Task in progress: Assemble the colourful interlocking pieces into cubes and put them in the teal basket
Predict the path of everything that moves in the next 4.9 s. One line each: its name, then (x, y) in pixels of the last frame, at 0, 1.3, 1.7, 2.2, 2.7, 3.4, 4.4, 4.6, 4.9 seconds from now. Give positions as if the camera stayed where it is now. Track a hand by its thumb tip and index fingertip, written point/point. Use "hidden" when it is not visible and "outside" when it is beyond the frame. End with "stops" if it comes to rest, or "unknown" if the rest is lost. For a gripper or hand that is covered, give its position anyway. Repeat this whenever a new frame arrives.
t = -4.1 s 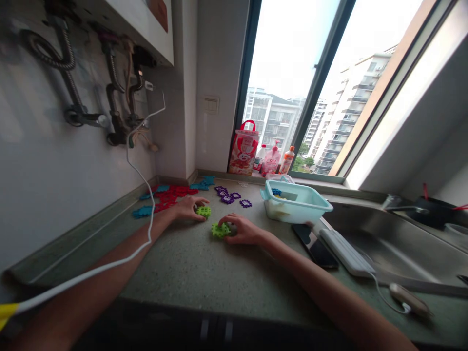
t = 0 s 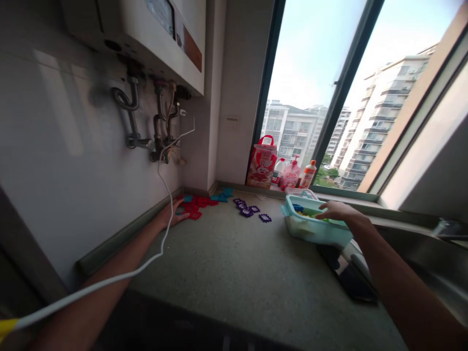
stack of teal interlocking pieces: (187, 199) (193, 210) (193, 210) (229, 239) (236, 242) (269, 242) (269, 245) (268, 248) (268, 244)
teal interlocking piece: (173, 218) (173, 218) (173, 218) (173, 218) (178, 218) (235, 244) (246, 248) (247, 242) (224, 242)
left hand: (189, 214)/(184, 200) (195, 214)/(197, 204) (193, 214)/(193, 205) (227, 249)/(231, 235) (175, 227)/(174, 219) (235, 250)/(238, 246) (243, 257)/(245, 249) (242, 242)/(244, 243) (242, 240)/(242, 242)
right hand: (316, 210)/(321, 207) (259, 248)/(251, 245) (260, 249)/(251, 246) (257, 256)/(248, 240) (246, 261)/(238, 247) (270, 249)/(264, 235) (267, 253)/(263, 245) (267, 254)/(262, 247) (267, 249)/(261, 240)

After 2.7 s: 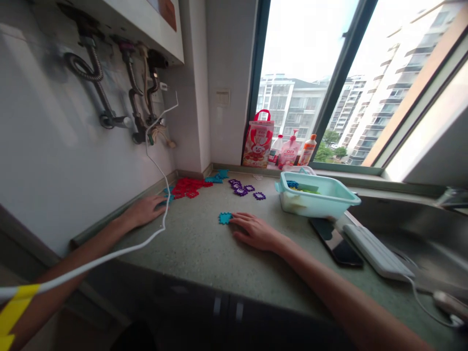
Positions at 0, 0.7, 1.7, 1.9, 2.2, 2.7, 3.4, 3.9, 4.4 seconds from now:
stack of teal interlocking pieces: (225, 218) (258, 217) (258, 220) (257, 222) (257, 219) (233, 225) (248, 222) (258, 217) (242, 221)
teal interlocking piece: (169, 200) (222, 220) (235, 223) (236, 218) (214, 220) stops
teal interlocking piece: (167, 191) (167, 191) (167, 191) (167, 191) (167, 191) (170, 197) (173, 206) (234, 217) hidden
left hand: (167, 208)/(166, 202) (223, 226)/(227, 223) (232, 232)/(234, 225) (231, 219)/(234, 219) (231, 217)/(232, 218) (176, 192)/(179, 187) (169, 210)/(169, 209) (232, 218)/(238, 216) (225, 217)/(219, 208)
right hand: (235, 235)/(227, 223) (260, 224)/(255, 211) (256, 227)/(253, 221) (256, 228)/(251, 222) (256, 224)/(251, 216) (233, 232)/(229, 223) (248, 229)/(244, 220) (257, 223)/(253, 215) (244, 226)/(237, 216)

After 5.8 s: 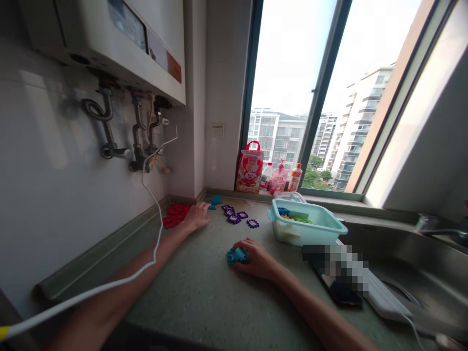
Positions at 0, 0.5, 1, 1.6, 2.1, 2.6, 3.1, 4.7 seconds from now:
stack of teal interlocking pieces: (236, 255) (238, 254) (246, 248) (250, 247) (249, 246) (246, 247) (243, 249) hidden
joined teal interlocking pieces: (211, 207) (219, 210) (221, 212) (228, 246) (225, 246) (223, 246) (222, 246) (229, 255)
left hand: (209, 218)/(211, 207) (215, 207)/(215, 207) (220, 216)/(219, 210) (221, 252)/(222, 249) (221, 253)/(220, 249) (221, 253)/(221, 249) (220, 241)/(222, 239) unknown
right hand: (237, 267)/(233, 253) (237, 265)/(235, 250) (243, 259)/(241, 245) (250, 254)/(248, 243) (251, 256)/(247, 241) (249, 254)/(245, 242) (235, 253)/(234, 242) (234, 262)/(229, 245)

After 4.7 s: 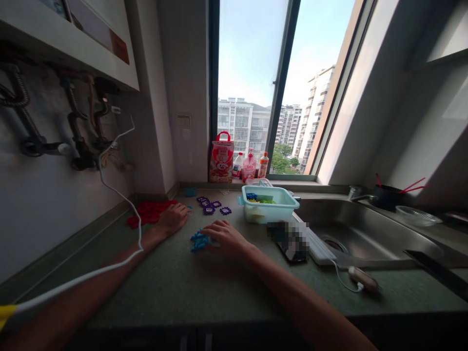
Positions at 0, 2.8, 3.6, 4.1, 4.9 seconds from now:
joined teal interlocking pieces: (190, 192) (190, 192) (191, 194) (191, 190) (183, 239)
right hand: (205, 249)/(200, 235) (213, 239)/(207, 236) (223, 225)/(217, 221) (226, 223)/(220, 218) (221, 231)/(215, 227)

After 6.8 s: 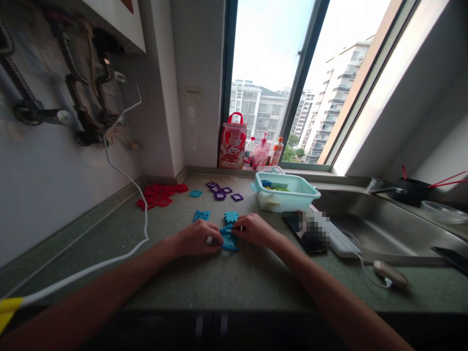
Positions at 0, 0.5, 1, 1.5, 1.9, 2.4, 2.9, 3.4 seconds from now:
teal interlocking piece: (195, 194) (195, 194) (195, 194) (200, 191) (233, 195) (237, 198) (230, 215) (234, 215)
left hand: (220, 247)/(222, 248) (221, 243)/(223, 235) (198, 200)/(203, 196) (202, 196)/(199, 188) (229, 195)/(230, 191) (228, 202)/(234, 201) (226, 224)/(226, 217) (228, 225)/(227, 218)
right hand: (233, 232)/(236, 236) (237, 220)/(237, 221) (236, 227)/(231, 207) (236, 228)/(231, 206) (235, 212)/(235, 191) (240, 209)/(236, 198) (236, 223)/(232, 214) (241, 227)/(235, 209)

